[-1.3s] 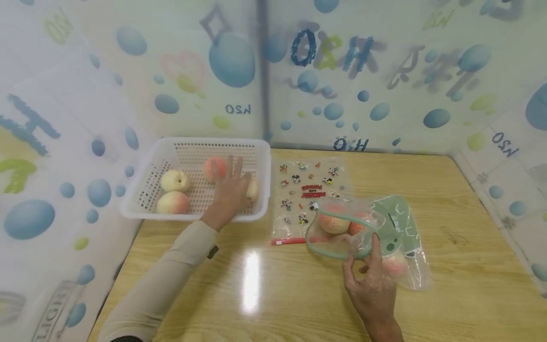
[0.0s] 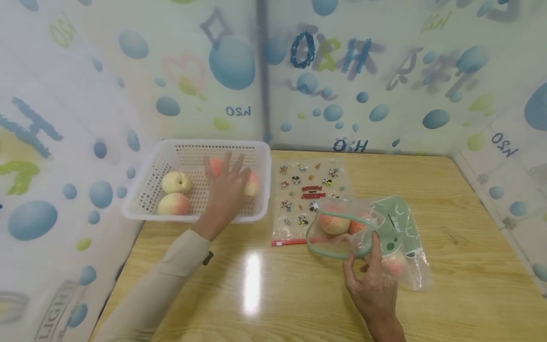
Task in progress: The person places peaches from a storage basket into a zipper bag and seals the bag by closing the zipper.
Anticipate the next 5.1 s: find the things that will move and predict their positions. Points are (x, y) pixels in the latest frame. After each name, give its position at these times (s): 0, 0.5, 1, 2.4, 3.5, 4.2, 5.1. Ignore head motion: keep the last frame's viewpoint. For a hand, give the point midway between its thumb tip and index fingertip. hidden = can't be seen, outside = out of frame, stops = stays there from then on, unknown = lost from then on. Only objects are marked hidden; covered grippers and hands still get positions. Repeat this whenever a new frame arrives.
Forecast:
yellow-pink peach: (250, 183) (256, 181) (269, 185) (338, 227) (347, 225) (347, 225) (374, 228)
clear zipper bag with green cartoon print: (372, 238) (371, 239) (370, 238) (376, 237) (374, 235) (369, 236) (383, 220)
left hand: (247, 183) (253, 179) (267, 186) (327, 229) (306, 215) (301, 207) (333, 169)
right hand: (359, 246) (358, 245) (358, 245) (359, 248) (370, 246) (348, 253) (405, 243)

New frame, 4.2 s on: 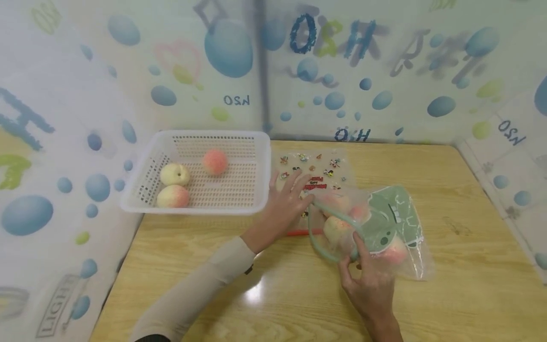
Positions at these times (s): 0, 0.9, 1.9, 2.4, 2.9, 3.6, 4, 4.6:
yellow-pink peach: (339, 229) (377, 223) (352, 230) stops
pink-red peach: (215, 162) (215, 162) (215, 162) (215, 162) (217, 161) (218, 168) (219, 171) (234, 161)
clear zipper bag with green cartoon print: (371, 229) (386, 213) (363, 223) stops
left hand: (302, 200) (335, 161) (282, 175) (235, 163) (213, 159) (214, 165) (215, 169) (231, 160)
right hand: (350, 246) (408, 237) (361, 243) (360, 244) stops

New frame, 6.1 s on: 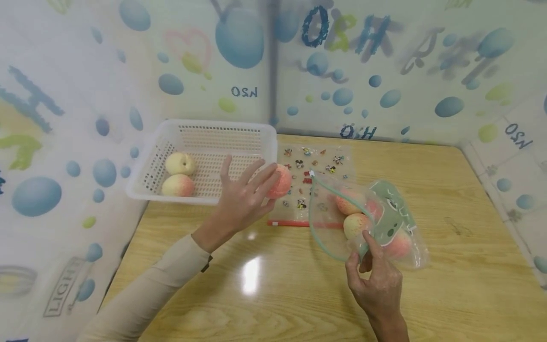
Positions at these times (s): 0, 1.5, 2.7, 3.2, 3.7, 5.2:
yellow-pink peach: (356, 227) (356, 227) (356, 227) (388, 220) hidden hidden
pink-red peach: (277, 181) (330, 212) (338, 216) (366, 203) (382, 203) (364, 214)
clear zipper bag with green cartoon print: (367, 220) (370, 219) (374, 220) (396, 207) (417, 204) (407, 242)
left hand: (272, 184) (315, 218) (304, 188) (335, 162) (342, 152) (346, 228)
right hand: (357, 245) (358, 245) (385, 242) (441, 219) (490, 222) (358, 230)

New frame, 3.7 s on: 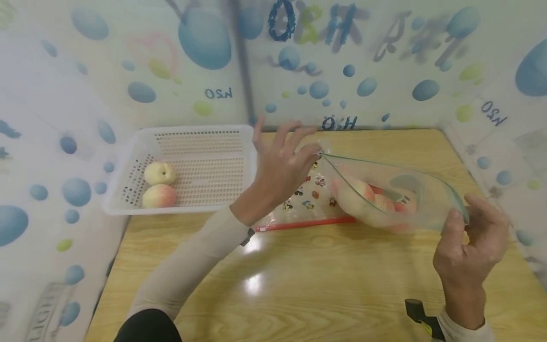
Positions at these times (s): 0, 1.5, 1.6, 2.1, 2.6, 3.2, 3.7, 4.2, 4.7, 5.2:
pink-red peach: (355, 197) (339, 211) stops
clear zipper bag with green cartoon print: (389, 195) (382, 233) stops
left hand: (313, 148) (325, 224) (325, 224) (322, 224) (318, 226) (316, 225) (315, 224) stops
right hand: (460, 207) (332, 226) (330, 226) (324, 227) (324, 231) (325, 231) stops

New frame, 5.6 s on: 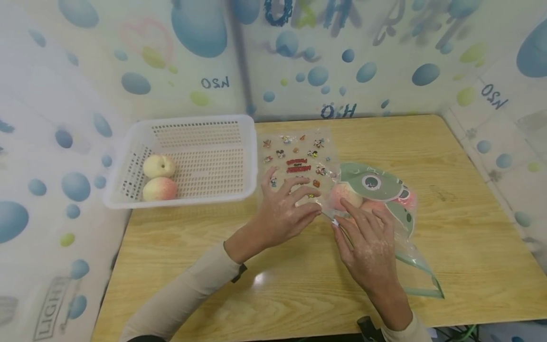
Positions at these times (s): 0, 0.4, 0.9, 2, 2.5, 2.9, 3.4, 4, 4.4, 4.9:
left hand: (314, 210) (312, 211) (321, 219) (327, 225) (327, 226) (323, 229) (320, 229) stops
right hand: (331, 222) (331, 224) (329, 224) (331, 230) (333, 234) (332, 236) (332, 237) (335, 240) stops

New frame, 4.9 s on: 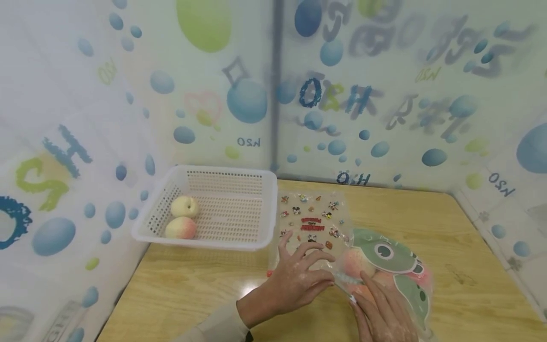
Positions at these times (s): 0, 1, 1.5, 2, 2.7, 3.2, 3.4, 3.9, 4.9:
left hand: (329, 283) (327, 282) (325, 279) (323, 276) (319, 273) stops
right hand: (349, 300) (350, 305) (353, 304) (354, 304) (359, 306) (362, 309) (363, 309) (366, 312) (378, 313)

